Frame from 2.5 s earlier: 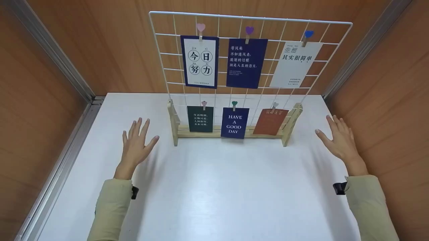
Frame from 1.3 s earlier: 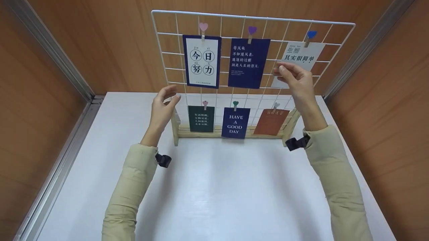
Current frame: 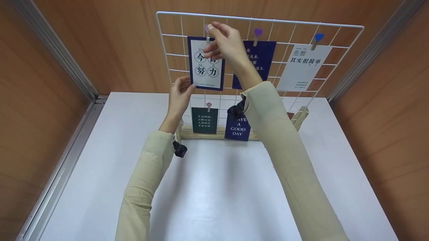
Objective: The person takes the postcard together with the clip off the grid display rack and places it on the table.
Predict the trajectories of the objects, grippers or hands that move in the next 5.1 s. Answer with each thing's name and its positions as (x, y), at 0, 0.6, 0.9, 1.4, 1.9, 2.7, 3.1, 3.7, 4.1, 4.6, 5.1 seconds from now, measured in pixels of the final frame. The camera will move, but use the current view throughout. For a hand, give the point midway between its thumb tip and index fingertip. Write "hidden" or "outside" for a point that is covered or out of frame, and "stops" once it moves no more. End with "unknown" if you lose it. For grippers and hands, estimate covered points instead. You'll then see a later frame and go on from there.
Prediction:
white postcard with navy border: (206, 64) (207, 64) (207, 64) (207, 65) (205, 66) (202, 77) (198, 83) (183, 95) (175, 108) (161, 119) (146, 131)
pink heart clip: (207, 32) (208, 33) (208, 34) (207, 33) (212, 35) (238, 63) (253, 76) (277, 98) (288, 112) (296, 126) (310, 134)
left hand: (189, 81) (191, 84) (192, 84) (193, 84) (190, 86) (187, 97) (185, 102) (172, 114) (166, 126) (152, 138) (137, 150)
right hand: (208, 25) (204, 27) (205, 27) (204, 27) (209, 28) (234, 58) (250, 71) (275, 93) (285, 108) (293, 124) (305, 131)

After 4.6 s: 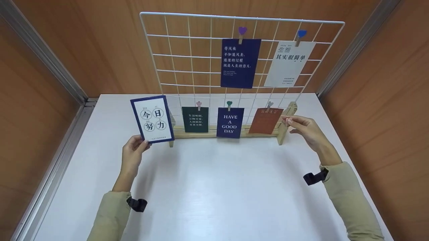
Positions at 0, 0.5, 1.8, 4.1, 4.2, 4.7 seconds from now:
white postcard with navy border: (152, 120) (137, 132) (124, 151) (114, 163) stops
pink heart clip: (285, 121) (299, 129) (324, 149) (328, 157) stops
left hand: (143, 139) (129, 152) (112, 168) (94, 174) (96, 170) (117, 141)
right hand: (282, 120) (294, 126) (321, 149) (332, 152) (332, 149) (318, 130)

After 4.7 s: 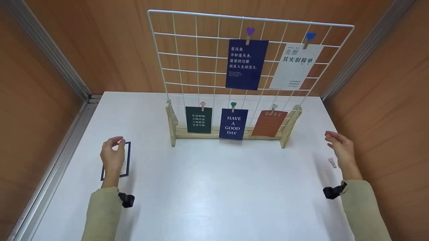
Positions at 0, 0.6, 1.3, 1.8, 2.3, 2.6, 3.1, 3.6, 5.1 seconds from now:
left hand: (119, 139) (159, 119) (194, 112) (205, 99) (214, 92) (217, 89) (224, 84) (226, 83) (226, 89)
right hand: (323, 134) (309, 117) (294, 105) (286, 90) (274, 69) (269, 58) (258, 44) (250, 31) (250, 27)

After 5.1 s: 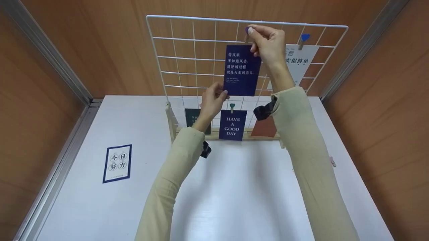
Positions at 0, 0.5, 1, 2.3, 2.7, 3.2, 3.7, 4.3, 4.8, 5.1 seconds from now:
navy postcard with Chinese text: (242, 70) (242, 73) (238, 80) (224, 99) (207, 107) (187, 112) (169, 118) (149, 125) (144, 134) (145, 140)
purple heart clip: (248, 35) (247, 42) (251, 55) (267, 84) (277, 94) (290, 103) (304, 113) (316, 121) (324, 131) (323, 140)
left hand: (224, 91) (223, 93) (220, 99) (206, 117) (191, 125) (174, 129) (157, 136) (142, 143) (134, 152) (133, 156)
right hand: (246, 30) (245, 36) (249, 50) (265, 79) (275, 89) (286, 99) (301, 110) (313, 118) (319, 129) (319, 138)

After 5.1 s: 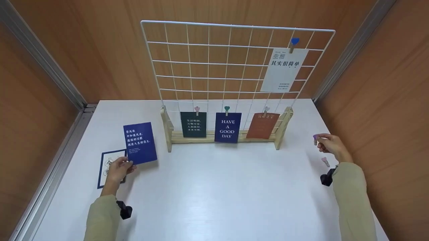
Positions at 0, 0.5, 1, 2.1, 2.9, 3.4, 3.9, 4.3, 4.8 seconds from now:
navy postcard with Chinese text: (140, 143) (142, 152) (144, 159) stops
purple heart clip: (316, 140) (318, 158) (317, 164) stops
left hand: (128, 161) (128, 169) (130, 173) (124, 170) (172, 118) (214, 111) (240, 105) (249, 101) unknown
right hand: (312, 139) (316, 157) (314, 162) (317, 142) (317, 90) (310, 71) (308, 58) (305, 48) unknown

